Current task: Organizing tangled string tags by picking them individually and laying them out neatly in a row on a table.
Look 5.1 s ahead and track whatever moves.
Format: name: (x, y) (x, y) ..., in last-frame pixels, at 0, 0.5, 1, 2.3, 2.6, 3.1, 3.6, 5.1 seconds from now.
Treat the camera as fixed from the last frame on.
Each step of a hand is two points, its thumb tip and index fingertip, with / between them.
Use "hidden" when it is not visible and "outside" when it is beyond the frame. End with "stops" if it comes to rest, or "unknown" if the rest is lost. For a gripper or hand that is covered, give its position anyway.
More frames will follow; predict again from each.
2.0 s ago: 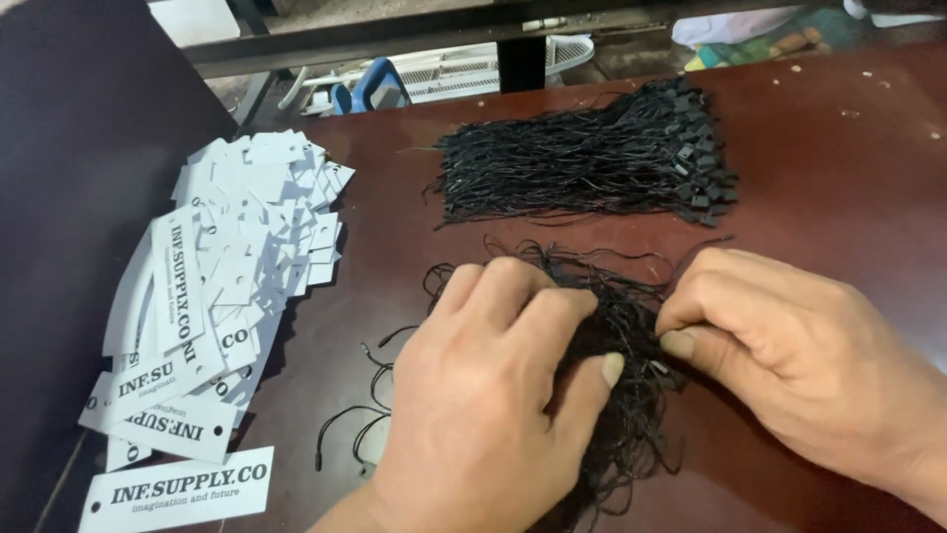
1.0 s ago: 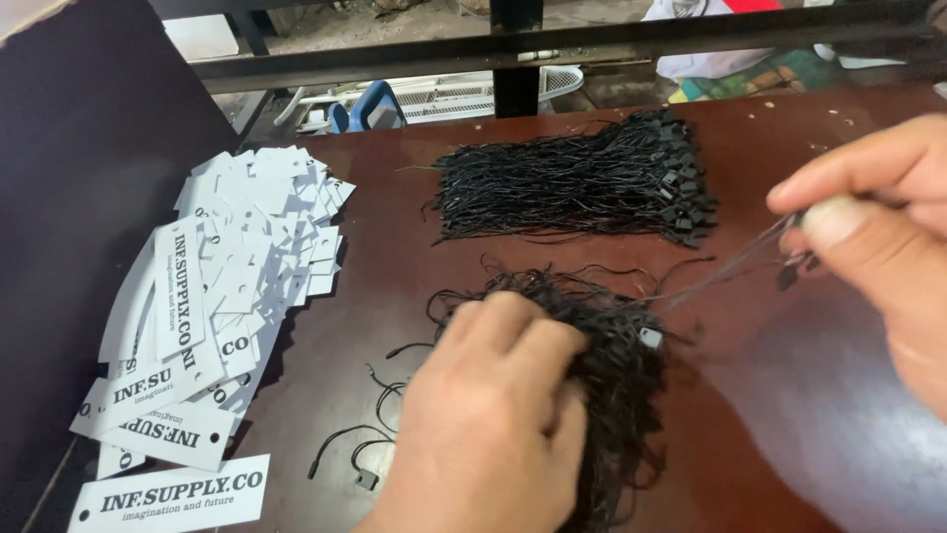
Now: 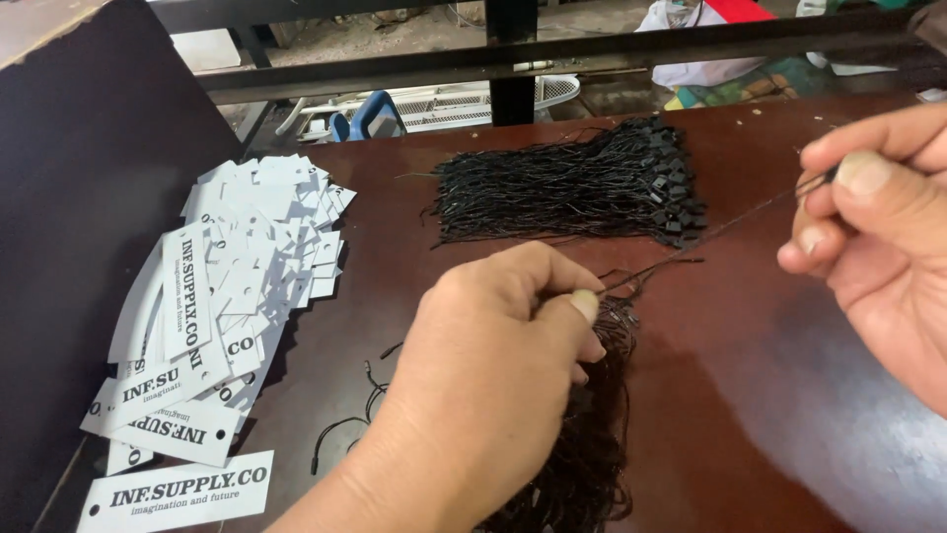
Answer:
black string tag: (703, 240) (668, 254) (647, 251) (720, 257) (734, 304) (752, 293) hidden (569, 187)
left hand: (574, 307)/(609, 319) (692, 283)/(706, 285) (604, 250)/(615, 274) (678, 307)/(684, 326) (642, 364)/(623, 384) (696, 319)/(683, 347) (737, 325)/(690, 283) (437, 199)/(430, 233)
right hand: (837, 170)/(819, 160) (674, 234)/(693, 218) (701, 231)/(686, 214) (806, 148)/(780, 153) (824, 169)/(815, 174) (758, 226)/(743, 221) (769, 233)/(761, 223) (712, 165)/(709, 168)

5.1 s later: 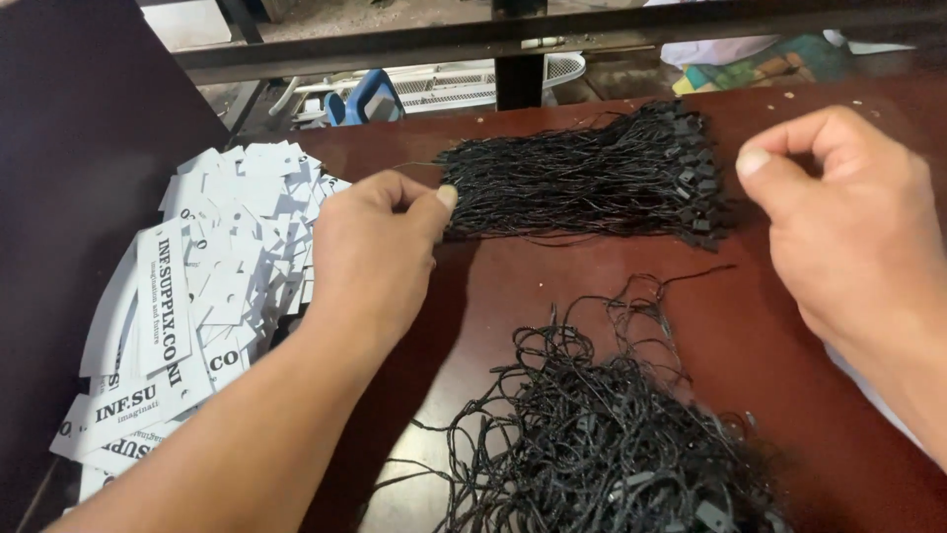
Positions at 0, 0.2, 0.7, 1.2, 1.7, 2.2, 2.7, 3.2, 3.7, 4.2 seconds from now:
tangled pile of black string tags: (607, 437) (607, 437) (607, 437) (607, 437) (607, 437) (607, 437) (623, 442) (612, 435) (604, 416) (621, 409)
black string tag: (592, 181) (586, 158) (585, 169) hidden hidden hidden hidden hidden hidden hidden
left hand: (445, 193)/(438, 233) (451, 171)/(438, 199) (448, 186)/(452, 200) (420, 180)/(435, 174) (548, 342)/(506, 349) (516, 327)/(512, 330) (555, 371)/(531, 336) (550, 368)/(527, 359) (514, 316)/(503, 326) (561, 298)/(548, 268)
right hand: (752, 157)/(748, 160) (731, 129)/(731, 132) (722, 151)/(714, 145) (750, 136)/(740, 123) (770, 223)/(768, 186) (765, 226)/(764, 190) (766, 227)/(764, 191) (726, 265)/(711, 245) (665, 346)/(669, 349) (707, 302)/(666, 287)

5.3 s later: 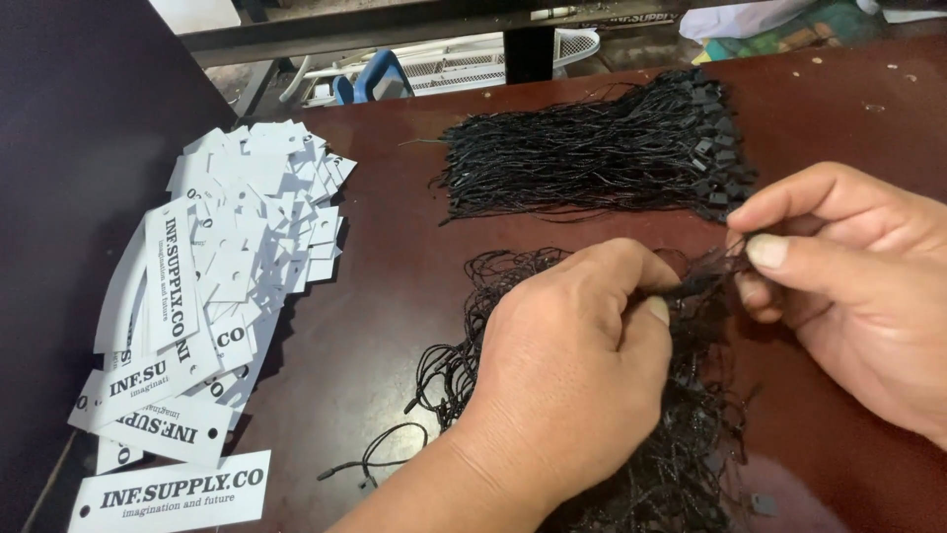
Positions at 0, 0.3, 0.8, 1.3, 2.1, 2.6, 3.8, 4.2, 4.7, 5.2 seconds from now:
tangled pile of black string tags: (673, 407) (506, 302) (589, 376) stops
black string tag: (710, 271) (724, 274) (729, 277) (716, 270) (743, 286) (754, 304) (778, 235) (794, 254) (860, 233) (936, 184)
left hand: (650, 306)/(665, 297) (683, 320)/(648, 342) (736, 294)/(708, 327) (649, 307)/(669, 342) (738, 300)/(735, 296) (728, 320)/(733, 310) (714, 260)/(708, 316) (804, 294)/(765, 329) (819, 299)/(881, 257) (888, 251)/(888, 278)
right hand: (751, 251)/(743, 222) (749, 245)/(737, 206) (773, 238)/(793, 215) (773, 268)/(796, 233) (750, 287)/(751, 264) (786, 293)/(774, 274) (868, 199)/(848, 198) (847, 208)/(838, 207) (888, 207)/(877, 200) (909, 199)/(891, 199)

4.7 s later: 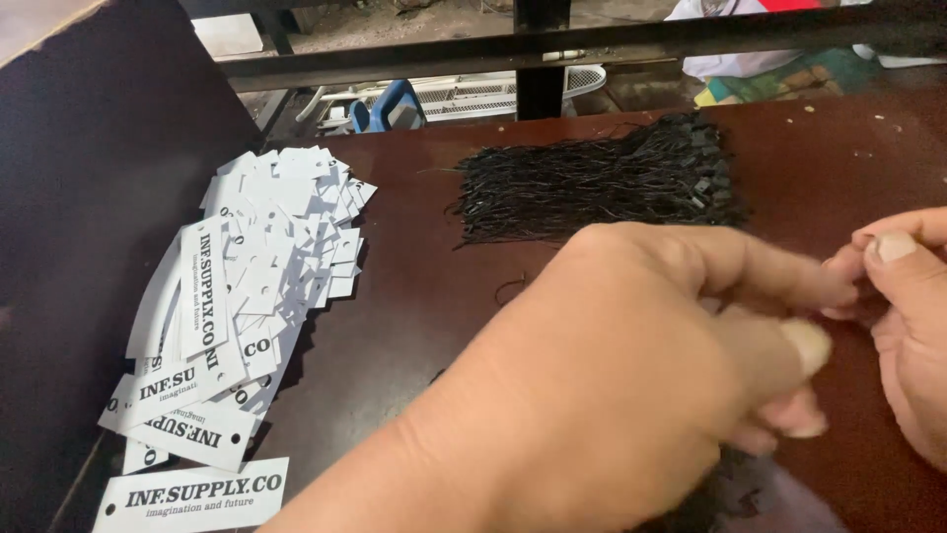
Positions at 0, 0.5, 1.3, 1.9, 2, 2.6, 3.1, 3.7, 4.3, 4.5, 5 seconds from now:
tangled pile of black string tags: (710, 496) (710, 496) (710, 496) (710, 496) (710, 496) (710, 496) (710, 496) (710, 496) (710, 496) (710, 496) (605, 384)
black string tag: (854, 274) (917, 236) (642, 269) (629, 271) (631, 267) (615, 173) (601, 158) hidden hidden hidden hidden
left hand: (806, 340)/(863, 303) (861, 302)/(863, 325) (469, 268)/(484, 286) (465, 250)/(456, 314) (467, 245)/(458, 308) (467, 179)/(466, 214) (478, 167)/(472, 189) (432, 209)/(419, 184) (456, 233)/(455, 224) (515, 311)/(506, 315) (521, 356)/(504, 358)
right hand: (879, 251)/(869, 244) (899, 245)/(883, 243) (818, 265)/(810, 246) (811, 263)/(808, 262) (809, 260)/(810, 253) (768, 142)/(770, 143) (724, 145)/(721, 146) (766, 207)/(766, 175) (693, 386)/(678, 325) (704, 399)/(675, 351) (718, 369)/(713, 371)

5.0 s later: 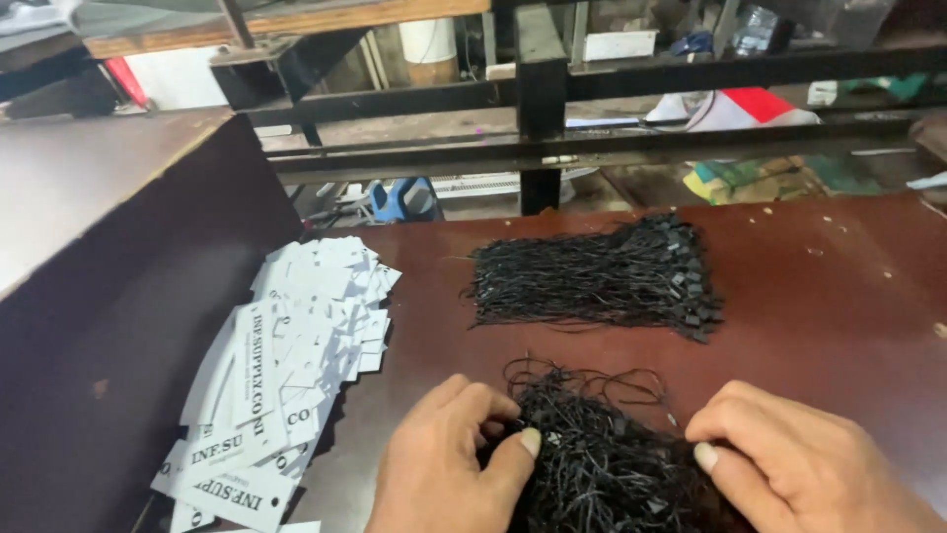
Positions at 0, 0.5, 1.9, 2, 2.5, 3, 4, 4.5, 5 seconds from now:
tangled pile of black string tags: (599, 459) (602, 467) (521, 433) stops
black string tag: hidden hidden (713, 444) (716, 443) (693, 434) (696, 409) (733, 373) (632, 363) (700, 412)
left hand: (528, 431)/(512, 433) (525, 439)/(517, 427) (717, 463)/(702, 444) (723, 455)/(701, 449) (672, 428)/(689, 423) (706, 418)/(676, 370) (689, 460)/(625, 483) (491, 382)/(505, 406) (720, 458)/(630, 309)
right hand: (703, 446)/(700, 448) (722, 443)/(697, 439) (713, 454)/(722, 437) (711, 456)/(726, 443) (702, 438)/(700, 437) (691, 435)/(675, 389) (827, 276)/(810, 270) (773, 345)/(756, 332) (738, 383)/(731, 365)

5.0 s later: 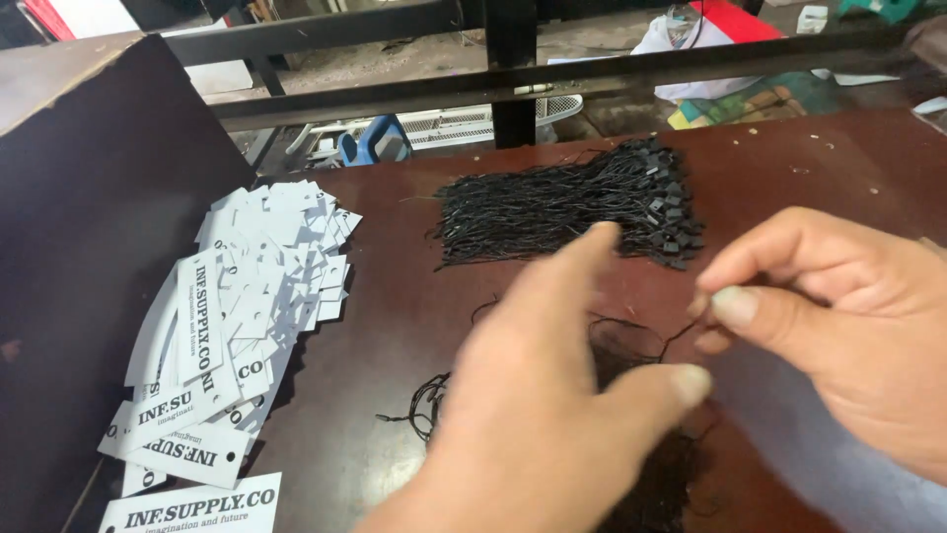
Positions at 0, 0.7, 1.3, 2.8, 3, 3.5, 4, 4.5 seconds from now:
tangled pile of black string tags: (629, 429) (629, 429) (629, 429) (580, 424) (580, 426) (567, 424) stops
black string tag: (673, 338) (629, 276) (574, 190) hidden hidden hidden hidden hidden
left hand: (690, 376)/(597, 228) (514, 325)/(489, 366) (462, 207)/(457, 231) (491, 364)/(508, 342) (499, 376)/(506, 373) (523, 345)/(510, 349) (533, 302)/(545, 284) (522, 397)/(480, 385)
right hand: (714, 304)/(707, 286) (757, 187)/(760, 183) (678, 170)/(682, 167) (643, 377)/(629, 370) (682, 335)/(660, 319) (658, 336)/(642, 334) (616, 311)/(601, 291) (636, 300)/(628, 277)

